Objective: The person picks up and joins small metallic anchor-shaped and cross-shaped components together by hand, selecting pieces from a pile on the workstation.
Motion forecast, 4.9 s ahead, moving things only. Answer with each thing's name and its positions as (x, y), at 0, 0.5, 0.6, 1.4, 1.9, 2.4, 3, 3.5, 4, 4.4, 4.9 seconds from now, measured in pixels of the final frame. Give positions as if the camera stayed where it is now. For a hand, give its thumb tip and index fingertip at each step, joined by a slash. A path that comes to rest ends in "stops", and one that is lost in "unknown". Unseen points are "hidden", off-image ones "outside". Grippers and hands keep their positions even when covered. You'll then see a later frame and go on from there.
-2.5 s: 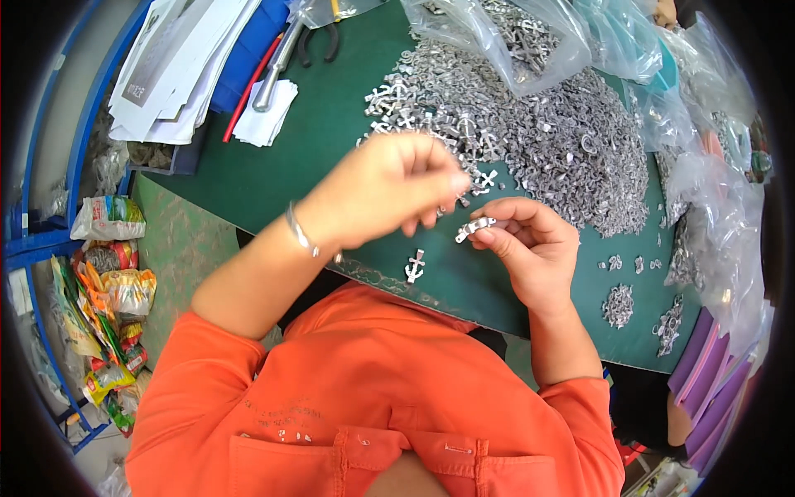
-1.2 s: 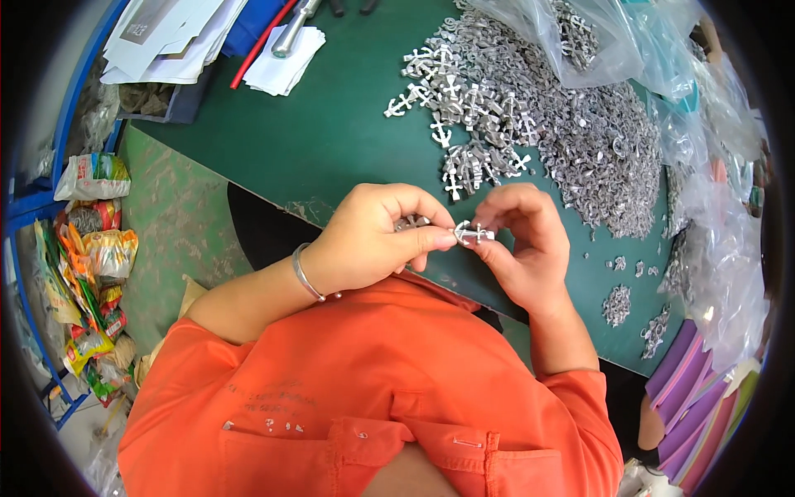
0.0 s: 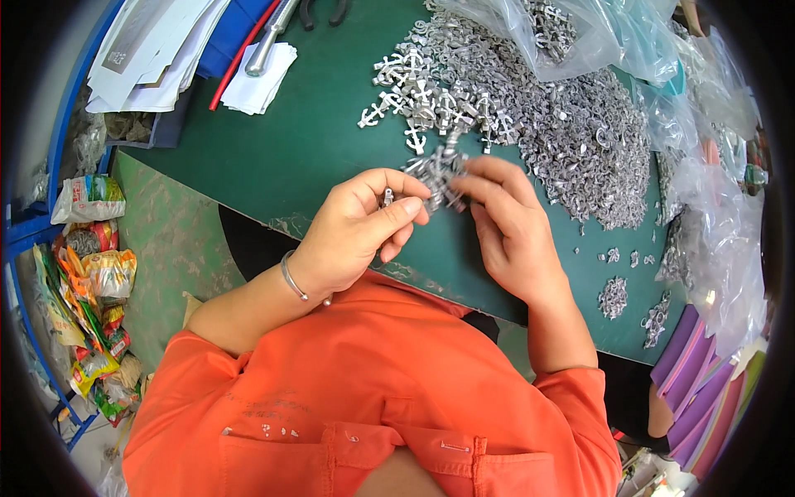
bunch of silver anchor pieces: (388, 199) (390, 212) (394, 216) (386, 217) (405, 239) (393, 216) (393, 220) (407, 238) (390, 212) (399, 220) (385, 214)
silver anchor piece: hidden (456, 207) (450, 215) (448, 219) (431, 232) hidden hidden hidden hidden hidden hidden
silver anchor piece: hidden hidden hidden hidden (471, 200) (461, 205) (450, 217) hidden hidden hidden hidden
silver anchor piece: hidden hidden hidden hidden hidden hidden hidden (461, 206) (461, 206) (445, 216) (450, 218)
small cluster of silver anchors: (440, 174) (420, 182) stops
left hand: (415, 200)/(424, 197) (421, 218)/(424, 208) (425, 225)/(428, 212) (423, 222)/(427, 211) (423, 206)/(439, 202) (428, 218)/(430, 211) (430, 227)/(432, 213) (412, 208)/(431, 198) (425, 215)/(423, 211) (431, 229)/(429, 218) (423, 217)/(424, 213)
right hand: (489, 202)/(474, 177) (475, 219)/(482, 209) (474, 223)/(480, 214) (466, 226)/(468, 218) (463, 261)/(462, 257) (479, 208)/(485, 196) (481, 224)/(491, 227) (485, 234)/(494, 233) (471, 228)/(483, 210) (470, 229)/(473, 220) (466, 227)/(480, 217)

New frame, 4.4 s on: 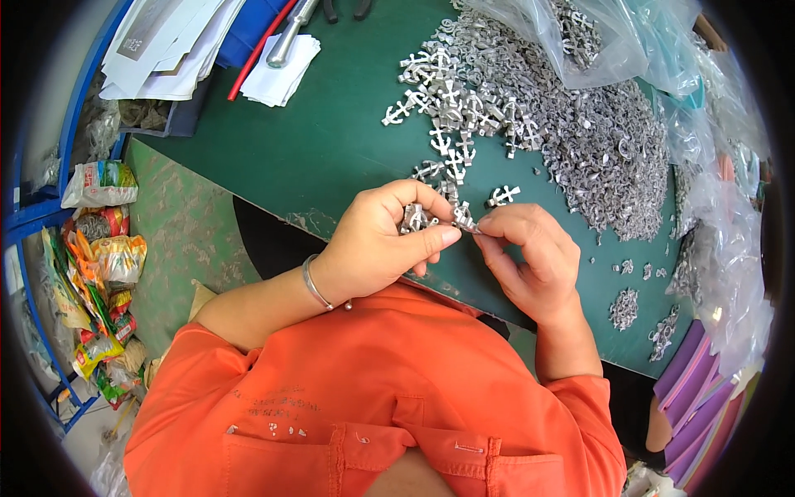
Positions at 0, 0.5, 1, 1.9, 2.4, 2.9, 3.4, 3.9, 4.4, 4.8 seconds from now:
bunch of silver anchor pieces: (417, 220) (403, 213) (401, 217) (421, 242) (419, 241) (418, 238) (419, 240) (416, 241) (406, 217) (404, 221)
silver anchor piece: (465, 219) (470, 221) (470, 221) (467, 238) (466, 238) (467, 236) (467, 238) (469, 237) hidden hidden
left hand: (450, 231)/(448, 220) (443, 218)/(443, 215) (441, 221)/(440, 221) (459, 263)/(465, 225) (452, 263)/(459, 227) (455, 258)/(459, 228) (452, 262)/(459, 228) (450, 253)/(456, 232) (396, 176)/(415, 193) (416, 188)/(428, 196)
right hand: (488, 232)/(493, 224) (485, 231)/(499, 221) (487, 229)/(494, 220) (486, 222)/(472, 221) (484, 221)/(470, 218) (483, 221)/(469, 221) (483, 221)/(470, 222) (485, 225)/(475, 227) (506, 207)/(520, 184) (505, 208)/(514, 201)

